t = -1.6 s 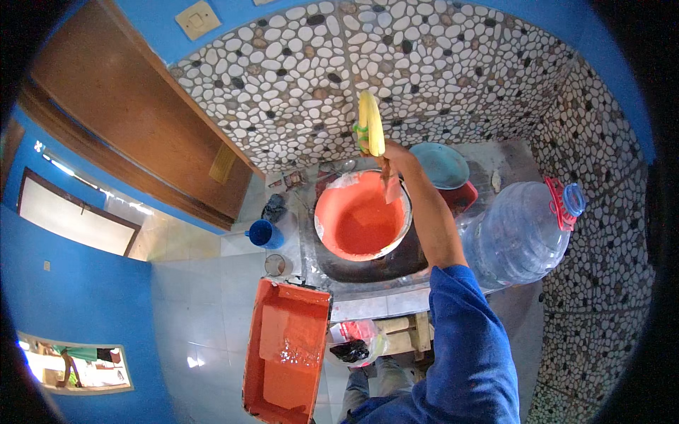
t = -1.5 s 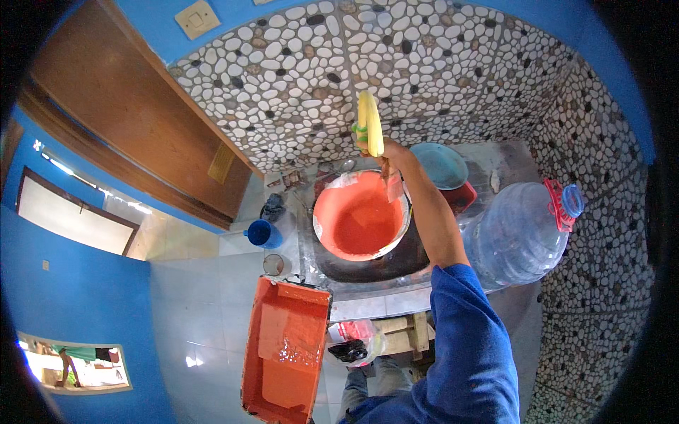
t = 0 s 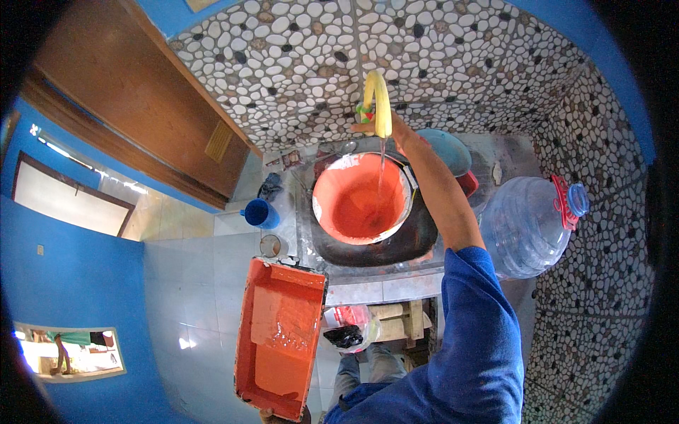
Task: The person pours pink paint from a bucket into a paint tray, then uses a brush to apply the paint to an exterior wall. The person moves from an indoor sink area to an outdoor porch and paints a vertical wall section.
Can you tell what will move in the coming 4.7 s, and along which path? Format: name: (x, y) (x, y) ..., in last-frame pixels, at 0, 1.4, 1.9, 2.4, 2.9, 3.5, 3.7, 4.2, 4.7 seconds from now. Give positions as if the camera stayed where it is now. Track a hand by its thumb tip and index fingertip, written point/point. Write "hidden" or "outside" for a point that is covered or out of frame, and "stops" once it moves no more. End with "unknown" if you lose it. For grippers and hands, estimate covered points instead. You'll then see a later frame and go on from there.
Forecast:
black bucket with pink paint: (363, 198) (363, 198) (372, 190) (380, 223) (449, 367) (482, 388) (479, 390) (475, 401) (475, 400)
orange paint tray: (281, 337) (277, 340) (272, 337) (260, 356) (282, 351) (397, 396) (420, 403) (430, 402) (437, 400)
paintbrush with red-tipped handle: hidden (412, 158) (415, 239) (434, 283) (442, 416) outside outside outside outside
left hand: (266, 407)/(266, 386) (265, 410)/(265, 389) (253, 407)/(251, 375) (242, 416)/(239, 383) (235, 395)/(243, 373) outside/(342, 407) outside/(368, 419) outside/(380, 419) outside/(386, 416)
right hand: (354, 133)/(360, 117) (383, 127)/(390, 132) (400, 209)/(406, 213) (420, 243)/(425, 253) (457, 391)/(454, 394) (466, 410)/(461, 414) (466, 413)/(461, 415) outside outside

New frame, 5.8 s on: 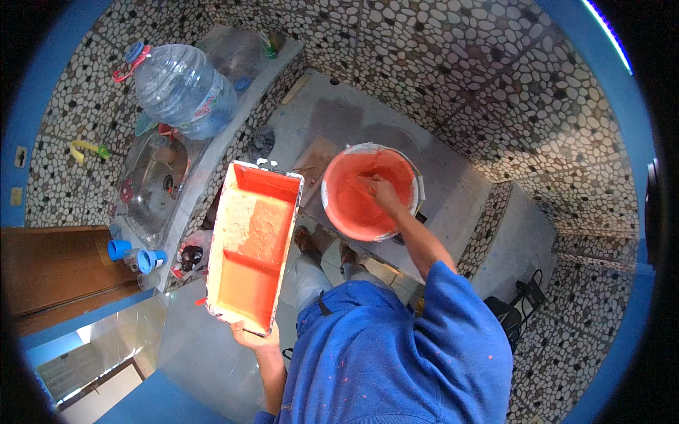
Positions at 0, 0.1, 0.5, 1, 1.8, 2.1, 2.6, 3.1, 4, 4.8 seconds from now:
orange paint tray: (254, 246) (255, 245) (261, 243) (267, 240) (268, 243) (270, 242) (275, 238) (267, 243) (264, 245) (270, 240)
paintbrush with red-tipped handle: (366, 182) (355, 192) (374, 195) (357, 215) (359, 211) (377, 188) (357, 208) (376, 181) (374, 183) (387, 190)
left hand: (239, 322)/(235, 294) (239, 320)/(234, 291) (243, 320)/(238, 291) (247, 317)/(242, 288) (249, 317)/(245, 287) (249, 316)/(245, 287) (250, 311)/(245, 286) (248, 319)/(243, 289) (245, 319)/(239, 288) (248, 311)/(245, 286)
right hand: (366, 188)/(358, 182) (355, 196)/(346, 190) (372, 200)/(367, 195) (362, 213)/(360, 214) (359, 211)/(362, 212) (374, 190)/(374, 189) (355, 210)/(354, 208) (374, 183)/(371, 179) (371, 184)/(368, 182) (390, 188)/(391, 189)

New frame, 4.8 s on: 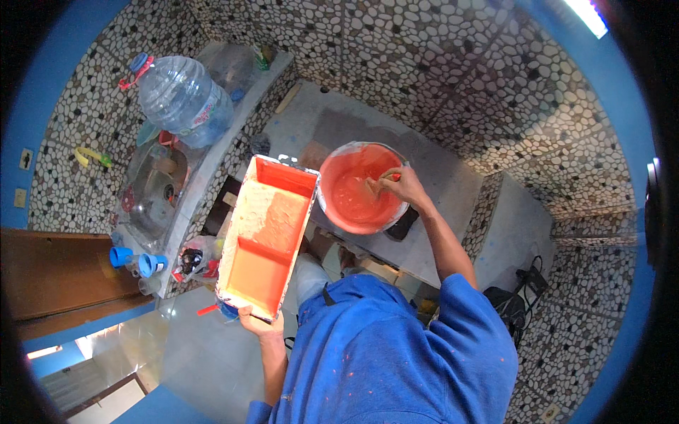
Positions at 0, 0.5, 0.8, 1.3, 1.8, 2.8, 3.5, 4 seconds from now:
paintbrush with red-tipped handle: (378, 184) (398, 160) (378, 207) (383, 198) (378, 203) (384, 201) stops
left hand: (247, 306)/(244, 283) (247, 304)/(242, 281) (248, 308)/(242, 284) (244, 304)/(241, 283) (247, 306)/(242, 282) (246, 303)/(241, 278) (259, 296)/(250, 273) (255, 298)/(249, 272)
right hand: (381, 182)/(382, 183) (412, 166)/(412, 159) (378, 205)/(378, 201) (382, 199)/(386, 201) (376, 207)/(378, 205) (382, 201)/(386, 200) stops

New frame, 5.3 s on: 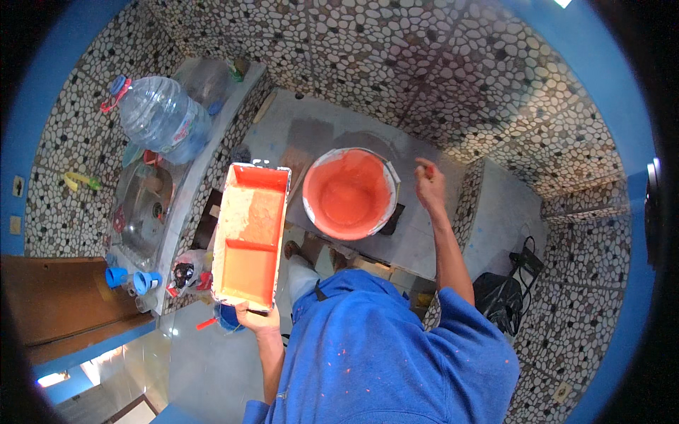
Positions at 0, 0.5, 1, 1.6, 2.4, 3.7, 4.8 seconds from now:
black bucket with pink paint: (350, 194) (348, 191) (356, 149) (311, 80) (257, 106) (256, 121) (241, 113)
orange paint tray: (251, 235) (248, 238) (246, 234) (288, 208) (292, 193) stops
paintbrush with red-tipped handle: (426, 172) (401, 216) (434, 175) (452, 87) (383, 44) (394, 76) (430, 132)
left hand: (245, 302)/(236, 279) (241, 300)/(236, 281) (241, 292)/(236, 274) (262, 247)/(261, 226) (277, 223)/(276, 198) stops
right hand: (416, 167)/(413, 169) (385, 191)/(385, 187) (414, 141)/(412, 136) (410, 41)/(404, 29) (358, 52)/(363, 40) (367, 78)/(378, 68) (377, 133)/(384, 121)

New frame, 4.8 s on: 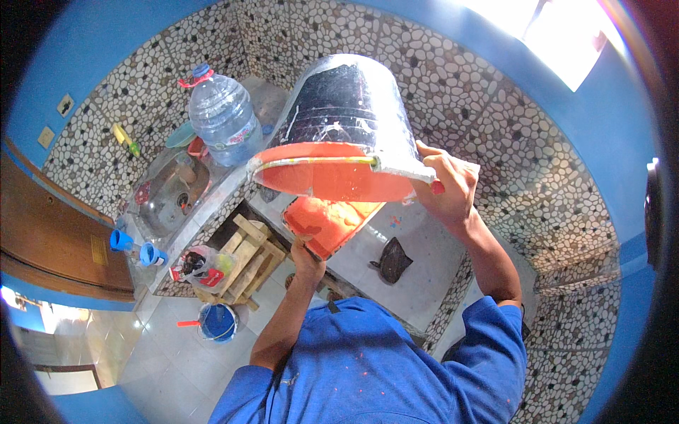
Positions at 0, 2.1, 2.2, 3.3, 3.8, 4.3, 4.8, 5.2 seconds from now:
black bucket with pink paint: (339, 129) (359, 99) (360, 99) (372, 98) (378, 97) (388, 88) (410, 57) (369, 86)
orange paint tray: (330, 217) (331, 209) (332, 209) (329, 215) (327, 215) (339, 202) (349, 187) (346, 194)
paintbrush with red-tipped handle: (451, 178) hidden hidden hidden hidden hidden (541, 157) (497, 173)
left hand: (311, 234)/(313, 213) (304, 228)/(314, 214) (303, 228)/(314, 213) (306, 224)/(313, 212) (306, 223)/(314, 211) (306, 221)/(317, 209) (312, 222)/(317, 204) (315, 223)/(318, 204)
right hand: (415, 174)/(422, 165) (476, 184)/(504, 172) (478, 180)/(504, 167) (497, 159)/(514, 142) (507, 161)/(520, 140) (513, 175)/(523, 150) (543, 101)/(564, 121) (467, 140)/(486, 143)

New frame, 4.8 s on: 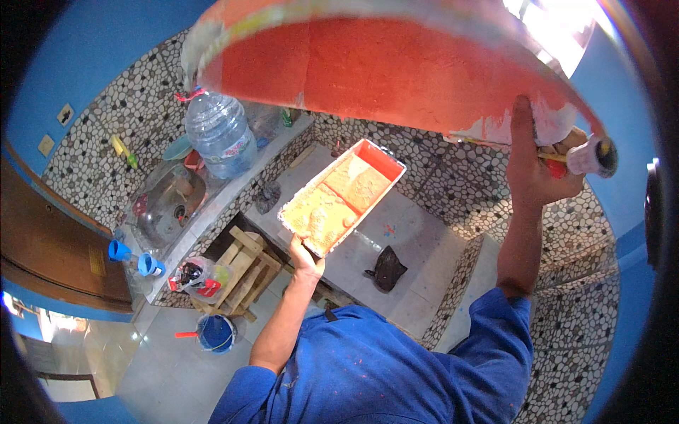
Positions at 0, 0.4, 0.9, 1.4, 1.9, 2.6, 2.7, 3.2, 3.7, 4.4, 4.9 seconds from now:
black bucket with pink paint: (387, 69) (354, 97) (343, 129) (348, 133) (391, 140) (389, 190) (378, 198) (366, 208) (364, 198) stops
orange paint tray: (342, 196) (339, 204) (333, 215) (337, 219) (333, 227) (292, 256) (284, 261) (287, 258) (308, 248) (319, 242) (320, 243)
paintbrush with red-tipped handle: (520, 155) (480, 175) (446, 178) (451, 186) (452, 194) (417, 241) (403, 250) (385, 258) (384, 206) (309, 273) (299, 273)
left hand: (306, 231)/(311, 214) (308, 232)/(312, 213) (309, 237)/(312, 215) (310, 244)/(313, 226) (302, 257)/(306, 243) (257, 303)/(256, 283) (252, 307)/(250, 288) (256, 305)/(255, 285) (272, 292)/(279, 276) (273, 278)/(290, 261) (268, 277)/(288, 262)
right hand: (519, 101)/(542, 118) (450, 145)/(468, 146) (411, 179)/(422, 172) (416, 171)/(428, 171) (448, 156)/(451, 155) (415, 209)/(418, 208) (404, 216)/(409, 215) (391, 230)/(392, 232) (405, 188)/(385, 190) (324, 285)/(313, 278) (307, 284)/(288, 272)

